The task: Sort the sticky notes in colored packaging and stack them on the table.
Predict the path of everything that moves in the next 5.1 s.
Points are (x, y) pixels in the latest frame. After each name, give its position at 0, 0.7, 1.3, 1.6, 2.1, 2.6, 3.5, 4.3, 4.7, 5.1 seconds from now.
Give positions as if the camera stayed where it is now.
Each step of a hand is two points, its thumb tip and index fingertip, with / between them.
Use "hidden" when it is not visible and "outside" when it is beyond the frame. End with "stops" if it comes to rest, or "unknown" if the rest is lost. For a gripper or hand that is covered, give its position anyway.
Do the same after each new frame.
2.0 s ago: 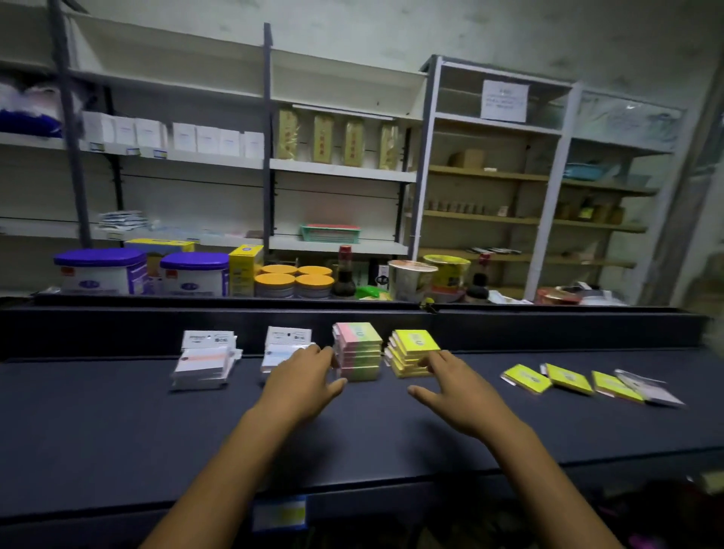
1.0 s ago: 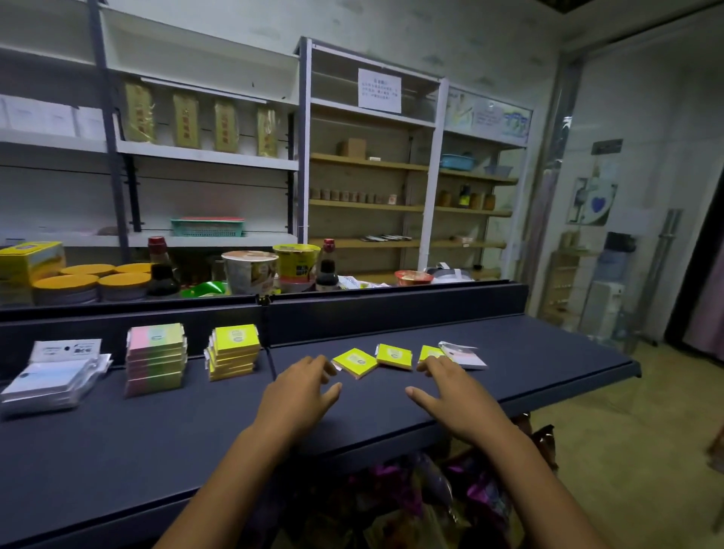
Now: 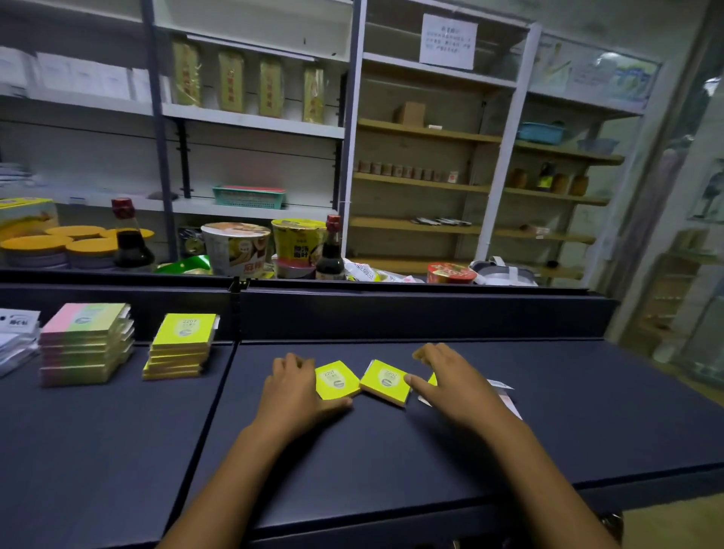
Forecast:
yellow sticky note pack: (335, 380) (320, 343) (320, 337) (320, 337) (319, 334) (209, 317) (116, 283) (118, 293) (175, 302) (183, 313)
yellow sticky note pack: (387, 381) (387, 381) (384, 384) (383, 380) (396, 366) (304, 330) (195, 298) (183, 326) hidden hidden
left hand: (353, 398)/(317, 367) (328, 376)/(306, 320) (323, 370)/(292, 304) (324, 369)/(290, 303) (323, 366)/(291, 305) (204, 349)/(191, 305) (106, 311)/(92, 271) (108, 319)/(94, 282) (164, 314)/(160, 284) (172, 319)/(172, 297)
right hand: (405, 373)/(413, 354) (403, 371)/(408, 354) (384, 405)/(402, 370) (380, 403)/(400, 369) (402, 397)/(414, 344) (310, 358)/(320, 298) (194, 318)/(197, 283) (185, 332)/(190, 312) (230, 324)/(235, 311) (238, 322)/(241, 313)

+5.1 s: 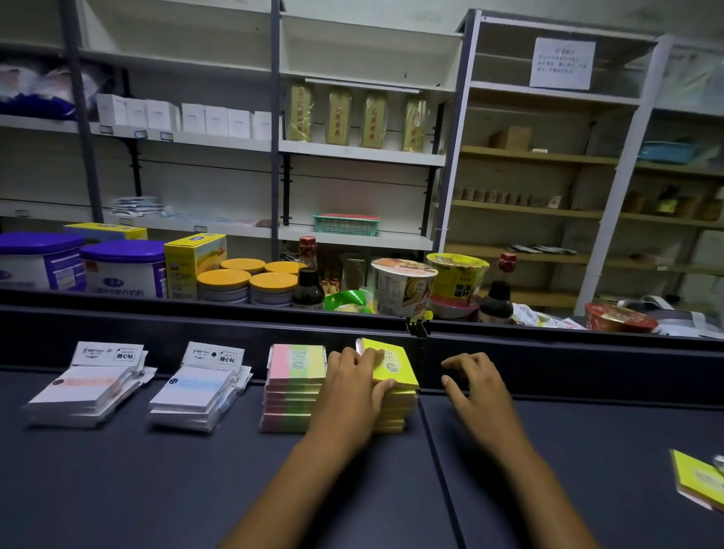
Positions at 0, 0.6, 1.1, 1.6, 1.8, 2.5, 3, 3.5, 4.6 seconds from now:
yellow sticky note pack: (699, 478) (699, 478) (699, 478) (699, 478) (697, 483) (660, 444) (666, 416) (675, 417) (571, 459)
white and pink sticky note pack: outside outside outside outside outside outside outside outside (676, 467)
left hand: (393, 371)/(383, 345) (396, 375)/(386, 351) (552, 400)/(535, 377) outside/(688, 444) outside/(709, 458) (714, 492)/(685, 424) (686, 465)/(665, 392) (685, 458)/(661, 384) (566, 508)/(549, 432)
right hand: (444, 376)/(443, 365) (445, 394)/(445, 380) (580, 442)/(583, 406) outside outside outside outside outside (709, 513)/(710, 469)

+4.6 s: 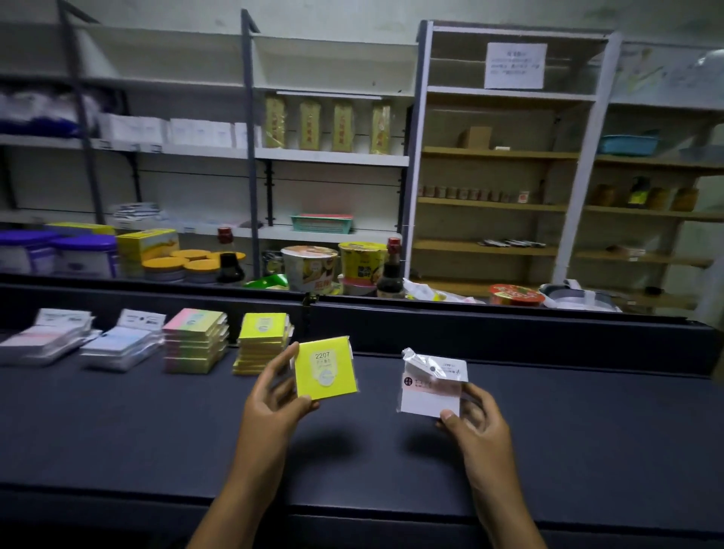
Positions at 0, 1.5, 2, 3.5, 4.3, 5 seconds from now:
yellow sticky note pack: (325, 368) (248, 309) (269, 318) stops
white and pink sticky note pack: (432, 385) (294, 292) (301, 297) (39, 305) (27, 328) (33, 329)
left hand: (314, 400)/(303, 347) (239, 317)/(236, 285) (258, 322)/(255, 305) outside outside (21, 312)/(25, 302)
right hand: (445, 415)/(452, 385) (293, 307)/(314, 283) (301, 312)/(319, 290) (28, 316)/(34, 297) (15, 332)/(28, 325) (51, 335)/(72, 318)

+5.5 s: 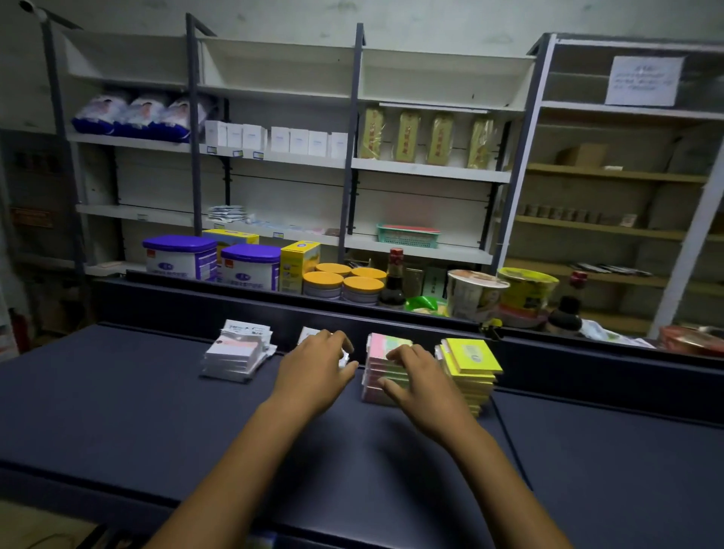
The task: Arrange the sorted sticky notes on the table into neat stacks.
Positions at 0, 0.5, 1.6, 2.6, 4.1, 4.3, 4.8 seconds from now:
yellow sticky note pack: (472, 354) (472, 354) (472, 357) (471, 396) (470, 395) (475, 394) (481, 397)
left hand: (358, 355)/(351, 344) (440, 364)/(430, 356) (465, 364)/(430, 356) (482, 390)/(466, 362) (461, 399)/(466, 363) (471, 405)/(453, 361) (487, 393)/(455, 325)
right hand: (379, 375)/(388, 354) (479, 383)/(488, 365) (486, 362)/(476, 378) (469, 407)/(477, 359) (465, 402)/(478, 358) (470, 405)/(486, 356) (480, 403)/(478, 362)

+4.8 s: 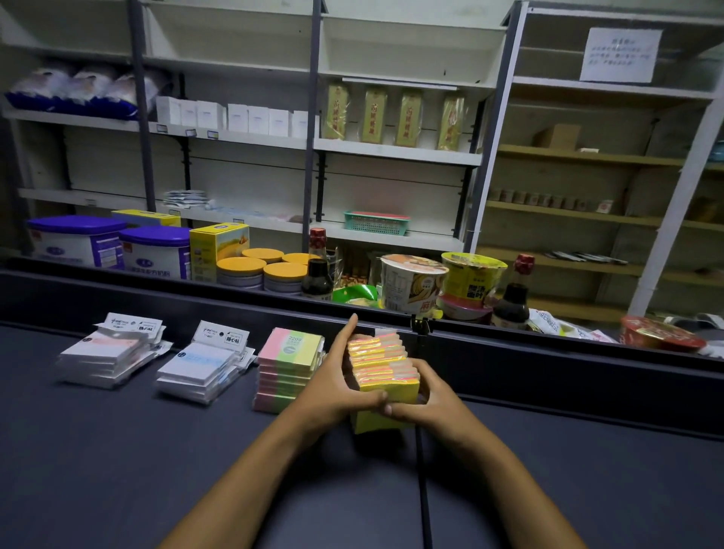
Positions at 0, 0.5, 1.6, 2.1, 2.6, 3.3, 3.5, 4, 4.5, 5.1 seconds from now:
yellow sticky note pack: (385, 405) (384, 407) (383, 402) (387, 404) (396, 376) (378, 412) (389, 378) (387, 359) stops
stack of yellow sticky notes: (382, 378) (382, 389) (382, 384) (386, 385) (389, 363) (379, 389) (388, 376) (384, 382) stops
left hand: (388, 401)/(361, 318) (383, 409)/(366, 356) (374, 397)/(363, 356) (380, 408)/(354, 346) (387, 393)/(366, 348) (358, 418)/(367, 383) (371, 393)/(375, 377) (373, 360)/(355, 400) (382, 376)/(348, 361) (372, 384)/(363, 336)
right hand: (379, 413)/(390, 362) (368, 423)/(388, 357) (374, 412)/(387, 359) (377, 411)/(392, 357) (387, 392)/(401, 351) (383, 429)/(388, 369) (386, 395)/(391, 373) (395, 365)/(391, 406) (395, 375)/(414, 348) (392, 395)/(409, 341)

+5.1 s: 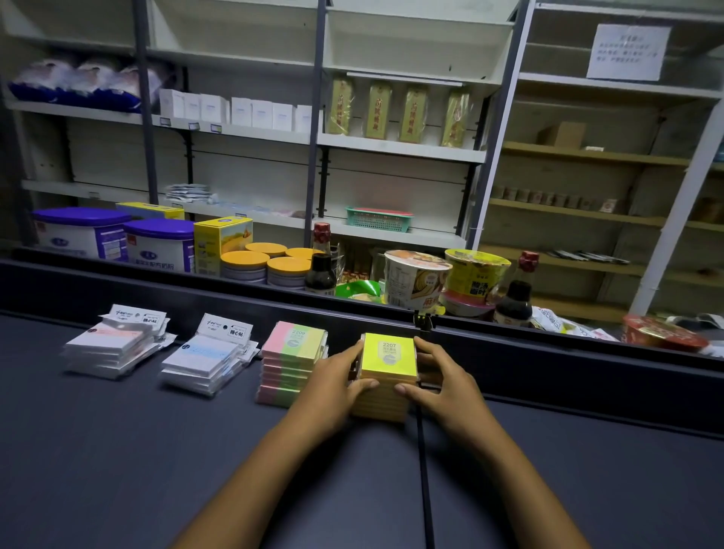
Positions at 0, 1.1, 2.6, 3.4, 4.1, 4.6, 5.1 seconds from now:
stack of pink-green pastel sticky notes: (292, 363) (292, 363) (288, 358) (286, 352) (295, 355) (277, 354) (280, 365)
left hand: (376, 377)/(368, 329) (281, 319)/(279, 316) (275, 379)/(282, 331) (275, 368)/(284, 334) (280, 383)/(257, 318) (273, 373)/(269, 301) (272, 385)/(280, 337)
right hand: (396, 389)/(413, 335) (377, 330)/(399, 300) (291, 391)/(307, 342) (287, 382)/(296, 333) (303, 394)/(324, 336) (260, 392)/(323, 326) (267, 400)/(292, 340)

